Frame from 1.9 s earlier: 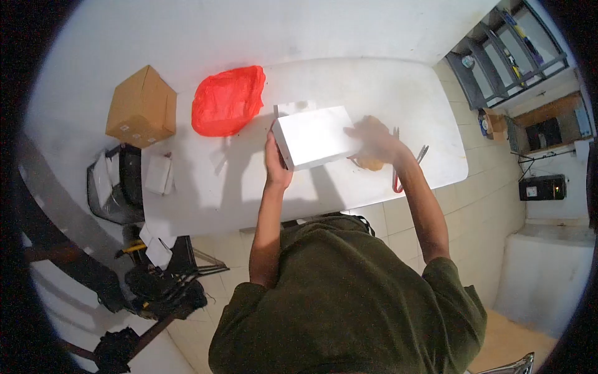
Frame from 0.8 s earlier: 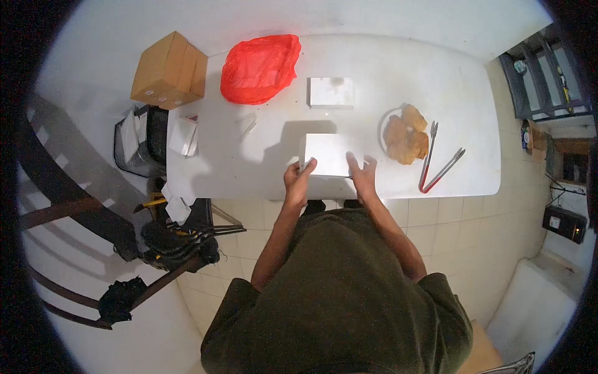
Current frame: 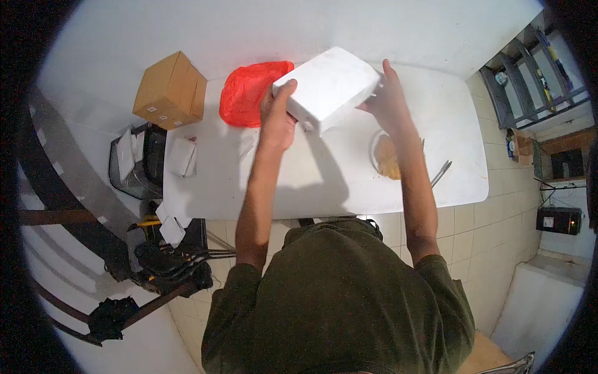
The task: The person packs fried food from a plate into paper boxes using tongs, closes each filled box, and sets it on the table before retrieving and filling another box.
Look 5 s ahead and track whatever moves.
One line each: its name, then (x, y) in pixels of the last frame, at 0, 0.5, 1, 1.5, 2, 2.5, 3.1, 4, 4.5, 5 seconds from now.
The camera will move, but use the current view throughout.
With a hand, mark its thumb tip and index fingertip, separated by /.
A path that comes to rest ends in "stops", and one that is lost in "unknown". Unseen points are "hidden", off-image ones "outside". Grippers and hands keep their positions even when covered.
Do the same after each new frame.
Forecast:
white paper box: (327, 88) (337, 107) (340, 100) (319, 121) (392, 126) (371, 112) (331, 122) (332, 119) (332, 119) (336, 124)
grease-stained white paper box: hidden hidden hidden hidden (322, 113) (321, 114) (292, 122) (295, 123) stops
left hand: (295, 83)/(289, 78) (289, 88)/(302, 86) (288, 130)/(298, 108) (319, 137)/(286, 127) (320, 121)/(307, 117) (320, 117)/(299, 105) (290, 126)/(271, 116) (306, 138)/(297, 118) (308, 137)/(299, 117) (301, 190)/(284, 172)
right hand: (373, 69)/(361, 73) (372, 71)/(350, 79) (370, 91)/(359, 85) (367, 123)/(348, 123) (409, 134)/(411, 128) (383, 113)/(388, 110) (340, 123)/(351, 119) (325, 136)/(331, 114) (325, 136)/(331, 114) (332, 191)/(343, 165)

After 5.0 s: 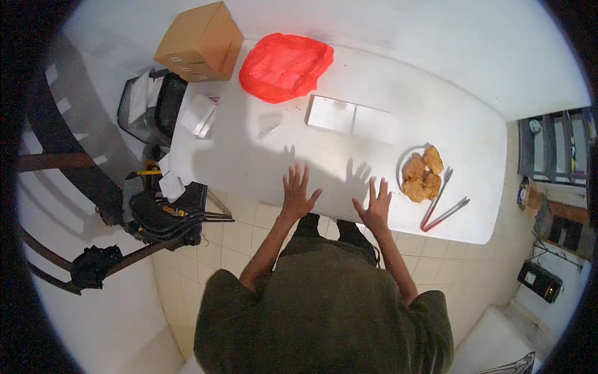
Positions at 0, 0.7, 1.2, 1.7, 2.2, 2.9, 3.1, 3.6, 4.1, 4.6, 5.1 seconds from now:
white paper box: (171, 187) (171, 187) (171, 187) (171, 187) (171, 187) (171, 187) (174, 177) (168, 178) (89, 171) (143, 210) (196, 171)
left hand: (323, 190)/(310, 166) (332, 202)/(325, 185) (280, 213)/(279, 207) (198, 233)/(199, 226) (156, 248)/(149, 243) (141, 210)/(136, 209) (145, 213)/(142, 211) (149, 214)/(146, 210) (135, 209)/(131, 208) (140, 207)/(140, 197) (189, 178)/(187, 159)
right hand: (354, 200)/(373, 177) (365, 208)/(379, 191) (328, 174)/(331, 157) (223, 190)/(218, 169) (157, 222)/(146, 207) (178, 177)/(183, 173) (180, 178)/(186, 175) (172, 174)/(179, 171) (92, 166)/(100, 153) (142, 205)/(150, 195) (212, 189)/(228, 160)

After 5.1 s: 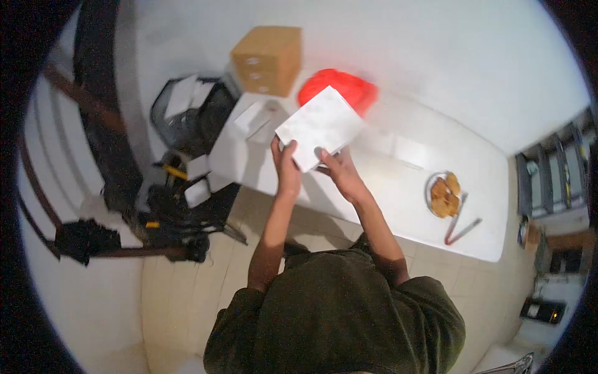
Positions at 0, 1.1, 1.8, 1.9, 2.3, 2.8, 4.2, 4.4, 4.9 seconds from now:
white paper box: (320, 128) (453, 177) (412, 175) (407, 169) (393, 147) (391, 152) (450, 140) (462, 167) (458, 186)
left hand: (295, 142)/(285, 132) (435, 166)/(425, 150) (384, 168)/(379, 169) (378, 159)/(374, 162) (361, 131)/(364, 134) (353, 154)/(349, 128) (428, 155)/(422, 147) (437, 172)/(432, 164) (432, 170)/(426, 163)
right hand: (327, 147)/(330, 137) (467, 180)/(462, 174) (437, 186)/(428, 180) (433, 184)/(427, 174) (396, 180)/(422, 160) (396, 192)/(442, 155) (459, 204)/(480, 192) (486, 206)/(479, 193) (475, 220)/(468, 204)

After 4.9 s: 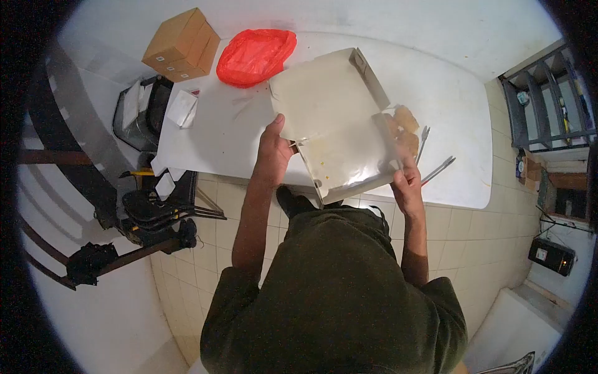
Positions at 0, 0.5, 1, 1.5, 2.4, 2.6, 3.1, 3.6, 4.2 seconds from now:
metal tongs with red handle: (431, 163) (431, 163) (431, 163) (428, 163) (432, 165) (438, 162) (428, 142) (425, 143) (421, 156)
left hand: (280, 115)/(294, 105) (321, 159)/(308, 150) (313, 170)/(305, 156) (312, 173)/(303, 159) (319, 163)/(306, 158) stops
right hand: (396, 171)/(391, 146) (357, 170)/(363, 157) (343, 169)/(353, 161) (408, 178)/(427, 188) (440, 190)/(450, 176) (451, 180)/(459, 166) (444, 147)/(446, 137) (441, 146)/(445, 142) (440, 164)/(445, 169)

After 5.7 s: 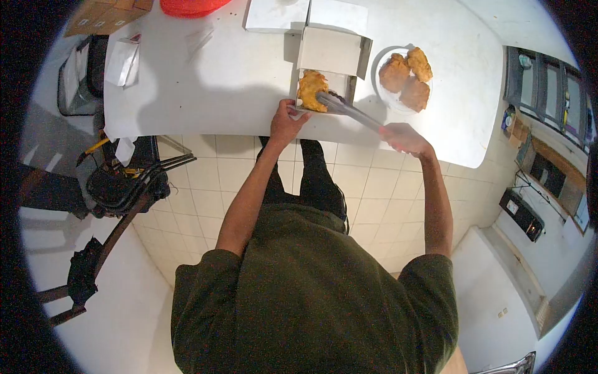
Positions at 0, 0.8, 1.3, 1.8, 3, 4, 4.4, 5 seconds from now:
metal tongs with red handle: (360, 117) (429, 145) (409, 128) (396, 117) (344, 153) (341, 145) (345, 151) (338, 154)
large dark brown fried piece: (394, 73) (394, 73) (394, 73) (395, 69) (327, 101) (336, 93) stops
right hand: (381, 136)/(383, 138) (442, 167)/(425, 172) (413, 147)/(399, 152) (396, 136)/(385, 140) (353, 180)/(350, 187) (349, 165)/(336, 173) (351, 168)/(334, 174) (339, 171)/(329, 178)

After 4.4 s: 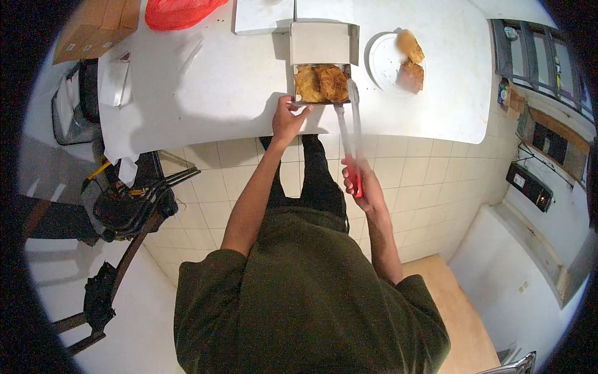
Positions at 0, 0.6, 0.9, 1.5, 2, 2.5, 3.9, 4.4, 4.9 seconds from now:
metal tongs with red handle: (351, 138) (345, 142) (348, 149) (403, 112) (440, 104) (449, 73) (448, 76) (443, 75) (449, 82)
large dark brown fried piece: (333, 83) (334, 86) (339, 92) (397, 61) (408, 55) stops
oblong light golden fried piece: (410, 46) (410, 46) (410, 46) (410, 46) (410, 46) (410, 46) (405, 52) (399, 57) (411, 51)
right hand: (359, 154)/(343, 163) (348, 159)/(338, 167) (353, 171)/(344, 179) (405, 131)/(398, 139) (453, 131)/(455, 134) (452, 90)/(462, 83) (460, 91)/(463, 100) (459, 86)/(458, 92) (463, 99)/(459, 105)

